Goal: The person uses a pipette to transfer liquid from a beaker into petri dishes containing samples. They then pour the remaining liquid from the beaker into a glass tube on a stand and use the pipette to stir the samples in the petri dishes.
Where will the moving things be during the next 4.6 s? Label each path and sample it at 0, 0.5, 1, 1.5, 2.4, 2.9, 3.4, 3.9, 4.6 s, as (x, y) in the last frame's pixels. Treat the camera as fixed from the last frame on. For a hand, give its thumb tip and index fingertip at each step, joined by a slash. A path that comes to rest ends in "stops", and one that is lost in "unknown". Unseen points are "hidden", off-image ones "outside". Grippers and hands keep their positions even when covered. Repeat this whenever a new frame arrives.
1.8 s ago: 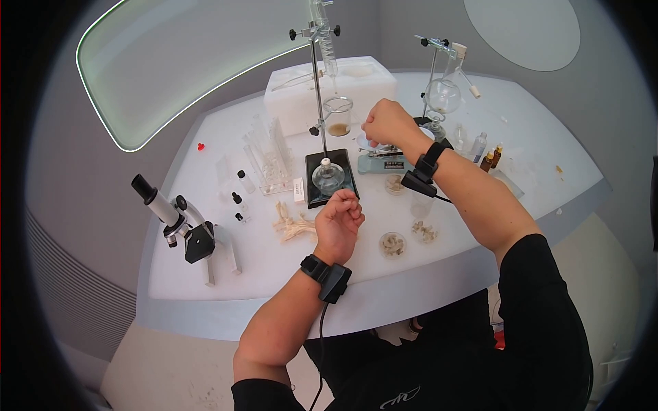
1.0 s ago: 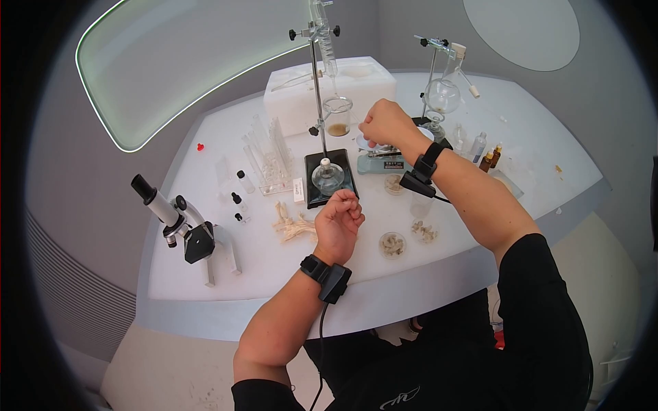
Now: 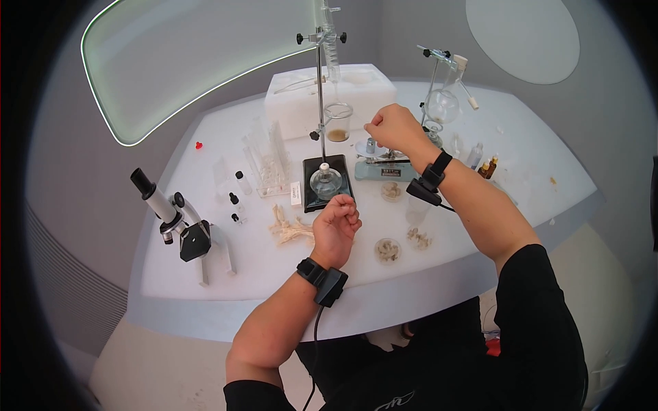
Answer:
clear plastic pipette: hidden (364, 106) (353, 93) (355, 97) (402, 108) (438, 185) (424, 221) (427, 223) (428, 226)
left hand: (347, 208)/(348, 201) (346, 208)/(348, 201) (346, 208)/(348, 201) (346, 208)/(348, 200) (341, 208)/(346, 200) (365, 223)/(369, 207) (384, 266)/(395, 223) stops
right hand: (368, 129)/(376, 132) (372, 104)/(379, 104) (358, 87)/(363, 88) (363, 87)/(368, 89) (408, 103)/(409, 104) (446, 176)/(444, 180) (436, 214)/(435, 211) (437, 221)/(440, 216) (439, 222)/(443, 217)

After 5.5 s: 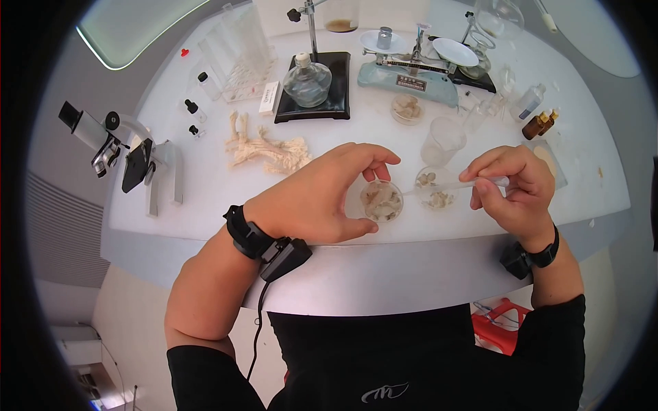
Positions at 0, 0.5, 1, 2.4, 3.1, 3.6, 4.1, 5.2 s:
clear plastic pipette: (455, 186) (456, 183) (455, 207) stops
petri dish with samples: (381, 200) (386, 206) (390, 209) stops
left hand: (366, 226)/(396, 161) (369, 232)/(400, 161) (370, 236)/(406, 160) (376, 237)/(405, 164) stops
right hand: (476, 185)/(486, 178) (478, 188)/(488, 176) (467, 216)/(473, 200) (462, 216)/(473, 210) (464, 216)/(471, 205) stops

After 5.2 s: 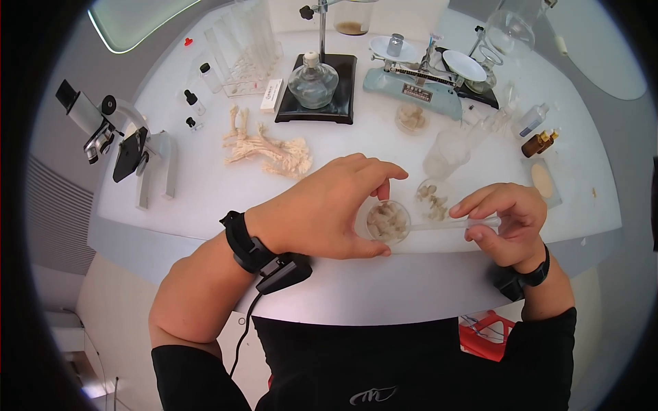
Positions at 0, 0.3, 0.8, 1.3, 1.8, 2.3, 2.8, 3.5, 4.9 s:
clear plastic pipette: (454, 224) (454, 220) (454, 216) (454, 215) (459, 206) (500, 130) (497, 139) (514, 144) (455, 199)
petri dish with samples: (388, 222) (388, 219) (388, 217) (386, 218) (388, 218) (390, 210) (391, 202) (390, 204) hidden
left hand: (378, 248)/(407, 176) (379, 247)/(403, 173) (366, 237)/(404, 173) (368, 240)/(404, 173) (369, 240)/(402, 175) (375, 236)/(403, 168) (382, 228)/(398, 166) (378, 230)/(396, 179) unknown
right hand: (468, 231)/(474, 220) (469, 225)/(473, 211) (471, 222)/(476, 206) (470, 224)/(475, 205) (478, 211)/(481, 193) (539, 132)/(527, 126) (526, 134)/(523, 127) (543, 144)/(535, 133) (473, 197)/(474, 194)

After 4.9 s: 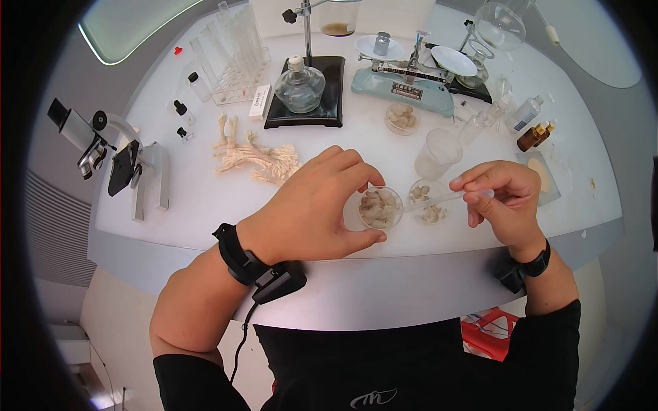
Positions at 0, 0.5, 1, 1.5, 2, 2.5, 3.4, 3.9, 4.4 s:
clear plastic pipette: (448, 199) (449, 198) (449, 197) (450, 195) (455, 191) (503, 128) (508, 133) (454, 190) (448, 191)
right hand: (467, 197)/(468, 193) (466, 196)/(466, 188) (466, 197)/(466, 185) (467, 197)/(466, 181) (471, 193)/(469, 174) (537, 127)/(530, 116) (540, 133)/(533, 124) (469, 189)/(468, 174) (463, 190)/(461, 179)

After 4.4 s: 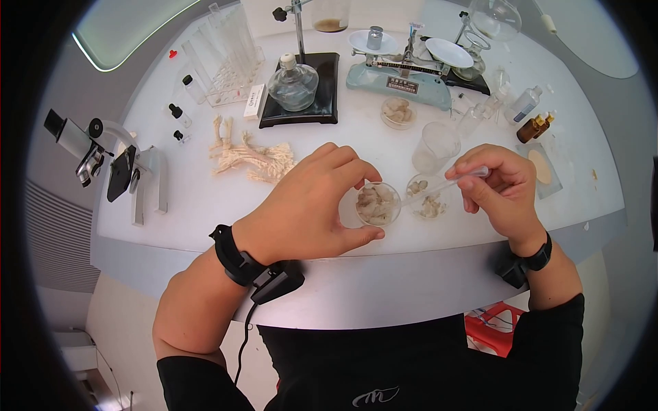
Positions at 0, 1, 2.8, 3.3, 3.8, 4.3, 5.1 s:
right hand: (461, 184)/(459, 173) (460, 184)/(460, 176) (471, 177)/(469, 164) (468, 182)/(469, 168) (465, 184)/(464, 177) stops

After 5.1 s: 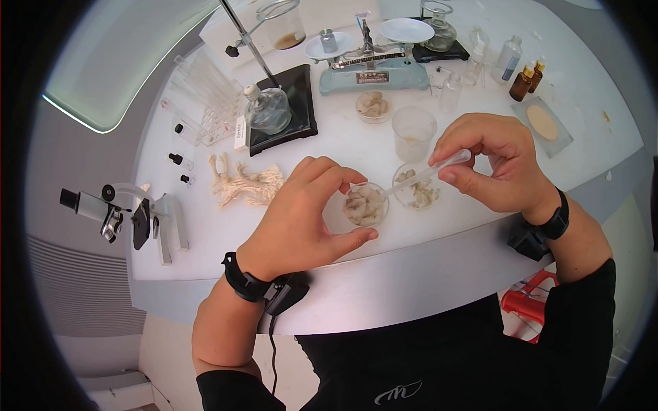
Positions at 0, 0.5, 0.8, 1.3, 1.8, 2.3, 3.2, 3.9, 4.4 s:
clear plastic pipette: (428, 173) (441, 145) (466, 85) (458, 102) (457, 104) (431, 162) (432, 162) (419, 184) (420, 182)
right hand: (442, 175)/(442, 162) (463, 137)/(454, 121) (504, 75)/(488, 62) (482, 87)/(474, 76) (482, 92)/(476, 82) (454, 156)/(444, 137) (453, 155)/(442, 145) (433, 182)/(421, 174) (438, 180)/(424, 174)

